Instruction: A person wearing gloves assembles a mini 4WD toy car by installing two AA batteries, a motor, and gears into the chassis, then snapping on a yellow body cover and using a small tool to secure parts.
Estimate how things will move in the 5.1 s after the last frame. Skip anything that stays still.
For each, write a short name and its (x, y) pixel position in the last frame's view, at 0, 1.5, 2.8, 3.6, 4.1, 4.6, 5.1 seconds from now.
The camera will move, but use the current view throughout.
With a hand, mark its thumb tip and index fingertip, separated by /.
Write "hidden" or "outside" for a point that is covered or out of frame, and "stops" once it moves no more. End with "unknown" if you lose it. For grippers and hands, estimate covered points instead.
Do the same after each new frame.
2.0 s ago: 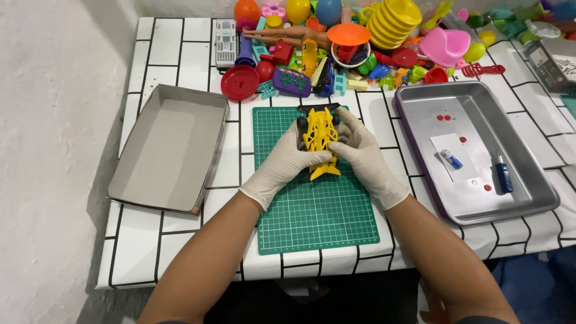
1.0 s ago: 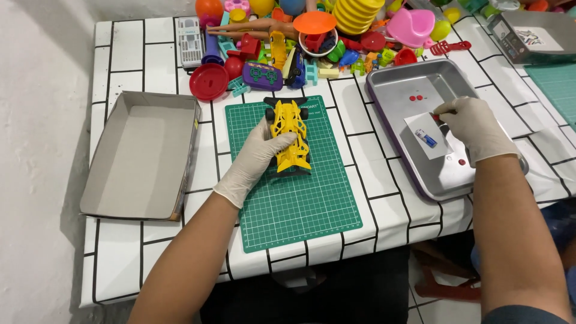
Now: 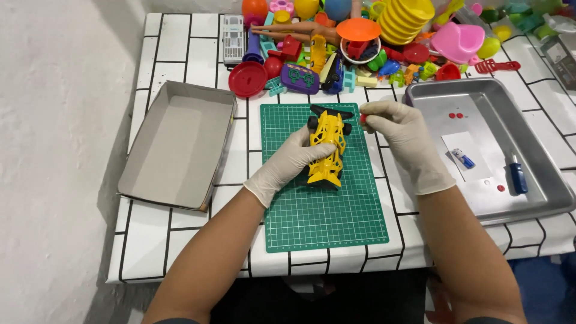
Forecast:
small red roller: (364, 119) (356, 114) (357, 114) (356, 116) stops
right hand: (364, 120)/(364, 108) (350, 123)/(355, 112) (488, 122)/(477, 117) (471, 119)/(465, 118) (437, 108)/(436, 104) (362, 119)/(367, 112) (367, 118)/(373, 111)

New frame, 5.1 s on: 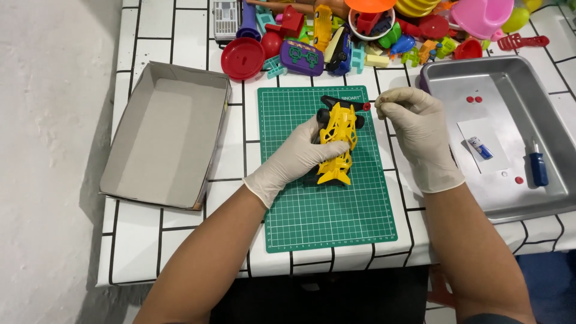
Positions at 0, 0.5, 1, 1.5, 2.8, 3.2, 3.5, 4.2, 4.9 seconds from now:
left hand: (351, 150)/(349, 120) (355, 160)/(352, 123) (354, 159)/(348, 119) (356, 159)/(349, 117) (362, 163)/(355, 124) (364, 163)/(358, 123) (363, 162)/(357, 124) stops
right hand: (379, 104)/(385, 96) (373, 109)/(382, 107) stops

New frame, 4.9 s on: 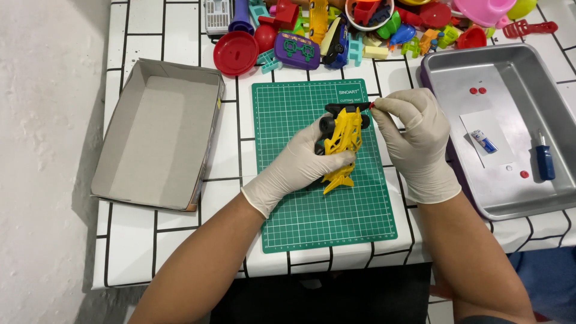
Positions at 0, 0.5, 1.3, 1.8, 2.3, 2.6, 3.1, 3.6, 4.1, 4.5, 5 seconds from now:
yellow mini 4WD toy car: (342, 146) (340, 144) (313, 118) (313, 120) (338, 141) (347, 148) (352, 149) (328, 127) (333, 130) (339, 139) (352, 148)
small red roller: (372, 105) (369, 103) (326, 71) (327, 71) (360, 96) (373, 104) (378, 107) (339, 80) (346, 84) (357, 91) (378, 105)
left hand: (357, 158)/(352, 118) (354, 157)/(348, 115) (326, 116)/(318, 93) (329, 117)/(320, 94) (355, 150)/(346, 114) (367, 163)/(355, 121) (372, 165)/(361, 120) (347, 133)/(327, 98) (353, 137)/(334, 102) (359, 147)/(343, 107) (369, 159)/(358, 119)
right hand: (372, 103)/(377, 104) (371, 106)/(380, 101) (351, 159)/(346, 154) (346, 157)/(347, 152) (375, 110)/(382, 107) (380, 103)/(387, 103) (382, 102)/(387, 107) (389, 101)/(400, 100) (388, 101)/(395, 97) (390, 101)/(399, 98) (378, 106)/(389, 104)

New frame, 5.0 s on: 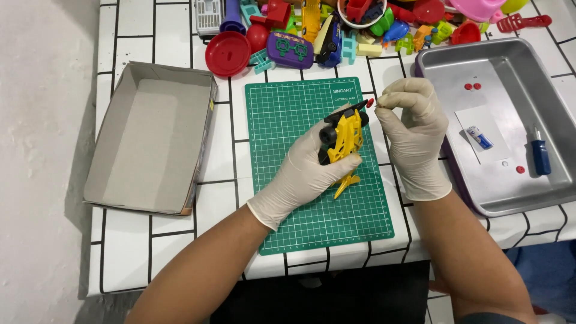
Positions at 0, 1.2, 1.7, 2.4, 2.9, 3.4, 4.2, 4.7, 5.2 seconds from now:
left hand: (362, 157)/(350, 117) (363, 163)/(354, 115) (363, 161)/(354, 114) (363, 162)/(354, 117) (364, 162)/(356, 116) (360, 165)/(358, 114) (357, 160)/(351, 107) (359, 165)/(356, 111) (355, 160)/(363, 109)
right hand: (371, 103)/(381, 101) (371, 102)/(381, 104) (372, 105)/(383, 102) (372, 104)/(380, 103) (376, 98)/(381, 105) (380, 102)/(385, 110) (372, 103)/(378, 106) (382, 100)/(381, 108) (376, 109)/(380, 113)

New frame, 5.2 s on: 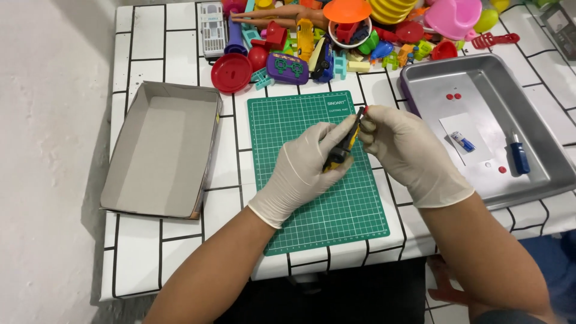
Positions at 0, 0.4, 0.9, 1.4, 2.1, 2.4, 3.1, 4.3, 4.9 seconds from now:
yellow mini 4WD toy car: (345, 147) (320, 136) (325, 142) (327, 145) (332, 157) stops
small red roller: (366, 110) (333, 93) (350, 108) (354, 114) hidden hidden hidden (362, 129) (362, 129)
small red roller: (457, 96) (456, 97) (455, 97) (413, 102) (328, 113) (330, 114) (326, 110) stops
left hand: (349, 163)/(354, 116) (330, 137)/(318, 113) (331, 143)/(328, 121) (332, 145)/(318, 104) (340, 165)/(330, 116) (340, 165)/(329, 114) (341, 162)/(330, 112) (337, 155)/(324, 107) (338, 155)/(328, 108)
right hand: (365, 116)/(369, 119) (421, 99)/(416, 90) (459, 98)/(456, 99) (457, 85)/(462, 83) (328, 119)/(325, 105) (330, 120)/(327, 107) (337, 118)/(339, 109) (472, 89)/(465, 85) (453, 90)/(452, 89)

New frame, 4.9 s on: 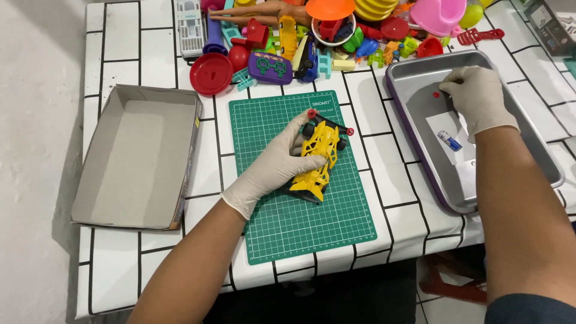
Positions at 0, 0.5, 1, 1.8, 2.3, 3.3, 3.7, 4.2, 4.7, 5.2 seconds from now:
small red roller: (311, 113) (310, 114) (311, 121) (315, 123) stops
left hand: (325, 160)/(314, 110) (325, 162)/(310, 110) (331, 174)/(314, 122) (335, 174)/(319, 121) stops
right hand: (442, 87)/(441, 87) (456, 60)/(452, 60) (335, 108)/(338, 105) (318, 119)/(321, 120) (320, 118)/(323, 119) (317, 122)/(320, 119) (321, 124)/(320, 122) stops

